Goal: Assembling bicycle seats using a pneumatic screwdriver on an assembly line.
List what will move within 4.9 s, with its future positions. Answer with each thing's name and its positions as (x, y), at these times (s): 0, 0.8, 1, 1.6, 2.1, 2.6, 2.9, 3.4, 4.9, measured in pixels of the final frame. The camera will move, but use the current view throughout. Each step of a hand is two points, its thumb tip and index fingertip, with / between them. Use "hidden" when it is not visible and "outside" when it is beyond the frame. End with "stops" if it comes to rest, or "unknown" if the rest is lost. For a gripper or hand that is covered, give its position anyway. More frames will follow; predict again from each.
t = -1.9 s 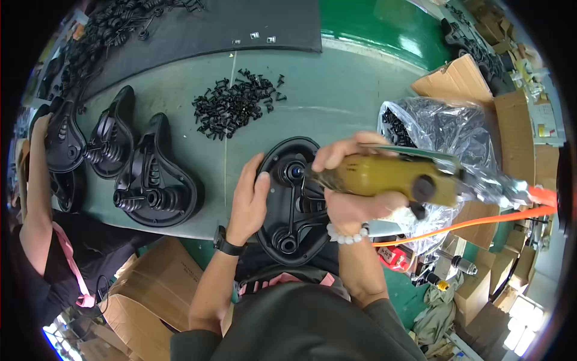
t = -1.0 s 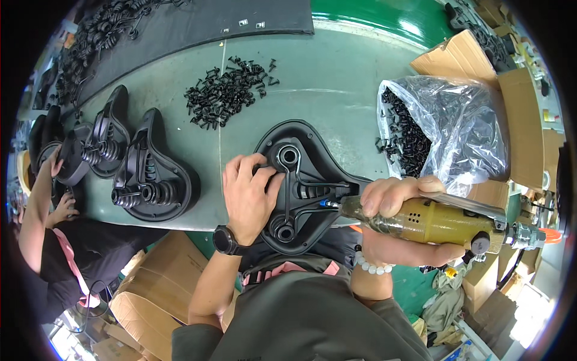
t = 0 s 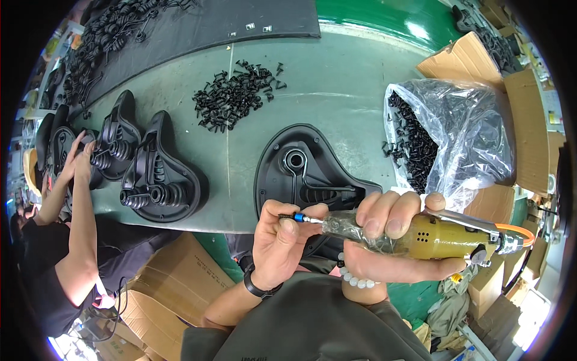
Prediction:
yellow pneumatic screwdriver: (428, 236) (404, 211) (414, 216) (407, 241) (365, 222) (336, 217) (338, 210) (338, 181) (473, 303)
black bicycle seat with springs: (305, 180) (305, 180) (305, 180) (310, 202) (304, 202) (304, 202) (303, 205) (301, 208) outside
black bicycle seat with springs: (162, 178) (162, 178) (162, 178) (162, 178) (162, 178) (162, 178) (162, 178) (162, 178) (312, 181)
left hand: (286, 227)/(293, 208) (405, 258)/(406, 175) (386, 226)/(398, 162) (309, 192)/(297, 162) (308, 192)/(296, 163) (311, 191)/(300, 162) (310, 193)/(299, 163) (307, 193)/(301, 159) (351, 230)/(355, 221)
right hand: (467, 271)/(441, 197) (336, 236)/(349, 185) (351, 254)/(362, 192) (415, 326)/(390, 179) (353, 297)/(331, 165) (342, 283)/(302, 167) (333, 268)/(301, 162) (314, 205)/(301, 145) (474, 326)/(476, 287)

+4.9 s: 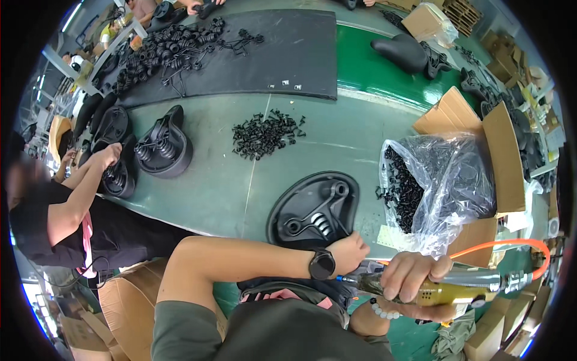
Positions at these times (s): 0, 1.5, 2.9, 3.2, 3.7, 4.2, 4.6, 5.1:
yellow pneumatic screwdriver: (442, 289) (390, 277) (308, 240) (351, 259) (359, 252) (357, 257) (352, 255) (403, 251)
small black screw: hidden hidden hidden hidden hidden hidden (288, 235) (321, 221)
left hand: (343, 258)/(348, 251) (292, 238)/(290, 219) (307, 237)/(303, 211) (300, 240)/(292, 208) (267, 176)/(261, 166) (270, 195)/(277, 198) (282, 231)/(291, 235) (314, 258)/(306, 233)
right hand: (451, 318)/(439, 268) (413, 330)/(399, 246) (297, 273)/(294, 214) (367, 315)/(344, 228) (383, 302)/(360, 221) (376, 300)/(372, 217) (385, 305)/(355, 216) (432, 302)/(417, 212)

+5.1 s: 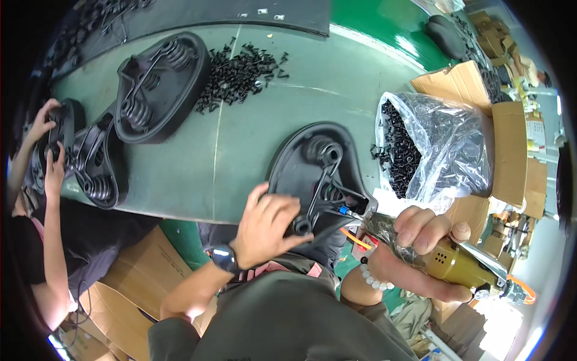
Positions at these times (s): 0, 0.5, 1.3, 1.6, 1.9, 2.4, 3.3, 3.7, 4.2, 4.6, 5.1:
yellow pneumatic screwdriver: (442, 259) (439, 207) (394, 200) (381, 176) (455, 250) (380, 233) (365, 227) (359, 221) (415, 302) (373, 286) (346, 297)
black bicycle seat with springs: (317, 180) (317, 194) (309, 193) (303, 198) (309, 199) (300, 201) (315, 193) (329, 195) (328, 200) (316, 196) (300, 195)
small black screw: (334, 208) (344, 144) hidden hidden hidden hidden hidden hidden hidden hidden hidden
left hand: (308, 236)/(297, 208) (304, 186)/(314, 148) (310, 184)/(319, 152) (311, 183)/(317, 150) (287, 223)/(295, 190) (296, 247)/(314, 221) (305, 246)/(307, 222) (293, 242)/(300, 216) (300, 238)/(307, 214) (302, 239)/(308, 215) (298, 242)/(305, 218)
right hand: (460, 308)/(471, 225) (461, 276)/(470, 170) (385, 237)/(382, 158) (388, 222)/(361, 142) (478, 287)/(458, 207) (353, 235)/(375, 210) (337, 229)/(362, 205) (329, 227)/(353, 202) (400, 317)/(421, 267) (349, 300)/(363, 250) (318, 305)/(332, 262)

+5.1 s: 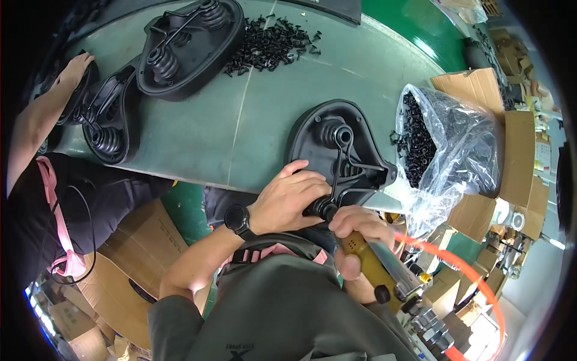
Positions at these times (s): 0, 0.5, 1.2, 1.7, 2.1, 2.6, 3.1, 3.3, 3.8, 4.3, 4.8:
yellow pneumatic screwdriver: (374, 266) (454, 292) (390, 196) (397, 196) (457, 293) (461, 267) (460, 258) (458, 243) (475, 214) (461, 165) (430, 146)
black bicycle seat with springs: (335, 158) (389, 133) (457, 29) stops
black bicycle seat with springs: (191, 47) (191, 47) (203, 47) (238, 38) (340, 164) (343, 158) (343, 158) (343, 158) (342, 161) (329, 161) (330, 163)
small black screw: hidden hidden hidden hidden hidden hidden (337, 206) (341, 210) (376, 160) hidden hidden
left hand: (316, 216)/(328, 191) (346, 190)/(348, 158) (183, 94)/(185, 101) (164, 80)/(177, 73) (346, 115)/(345, 110) (299, 63)/(295, 60) (341, 216)/(347, 199) (338, 209)/(348, 209) (323, 146)/(329, 101) (323, 152)/(333, 118) (328, 152)/(335, 117)
right hand: (344, 275)/(362, 229) (424, 314)/(456, 271) (364, 188)/(384, 169) (374, 190)/(381, 172) (441, 326)/(450, 266) (451, 312)/(461, 240) (462, 303)/(476, 238) (471, 281)/(474, 216) (489, 266)/(501, 181) (463, 238)/(454, 120) (434, 213)/(404, 108)

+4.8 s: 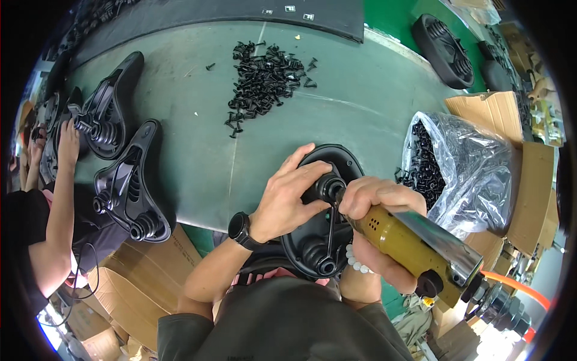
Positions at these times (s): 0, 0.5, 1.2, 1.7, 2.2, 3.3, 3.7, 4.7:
yellow pneumatic screwdriver: (410, 245) (408, 236) (393, 234) (408, 218) (450, 218) (461, 276) (453, 275) (408, 240)
left hand: (320, 201)/(327, 167) (322, 198)/(328, 164) (325, 199)/(328, 165) (315, 206)/(321, 155) (426, 249)/(449, 184) (321, 195)/(342, 132) (316, 202)/(328, 166) (323, 203)/(333, 169)
right hand: (396, 312)/(389, 197) (397, 285)/(374, 183) (383, 275)/(364, 180) (411, 262)/(369, 162) (401, 266)/(375, 156) (447, 329)/(457, 216) (429, 330)/(459, 232) (395, 300)/(380, 190)

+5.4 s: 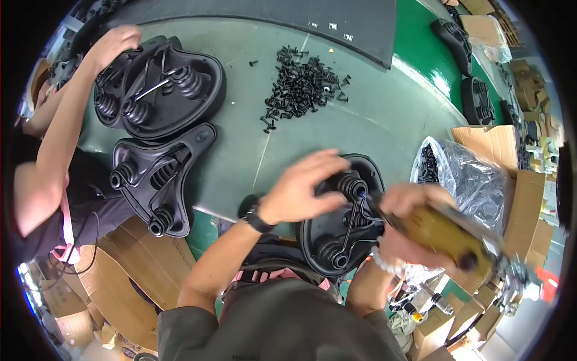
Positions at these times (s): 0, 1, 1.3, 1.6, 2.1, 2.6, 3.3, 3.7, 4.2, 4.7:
yellow pneumatic screwdriver: (442, 236) (412, 347) (415, 348) (413, 313) (381, 316) (383, 293) (390, 282) (415, 305) (447, 314) (441, 305)
black bicycle seat with springs: (341, 215) (353, 219) (353, 219) (349, 216) (347, 213) (346, 223) (342, 231) (351, 247) (477, 95) (511, 125)
left hand: (338, 197)/(342, 167) (330, 299)/(338, 289) (316, 272)/(310, 240) (330, 262)/(333, 236) (328, 264)/(335, 239) (329, 261)/(336, 233) (327, 259)/(338, 233) (335, 255)/(343, 226) (433, 119)/(423, 81) (195, 173)/(186, 145)
right hand: (445, 285)/(434, 192) outside/(432, 338) outside/(433, 336) (396, 342)/(402, 278) (370, 346)/(369, 283) (377, 321)/(366, 245) (378, 309)/(365, 234) (405, 333)/(405, 254) (463, 330)/(462, 293) (443, 320)/(438, 283)

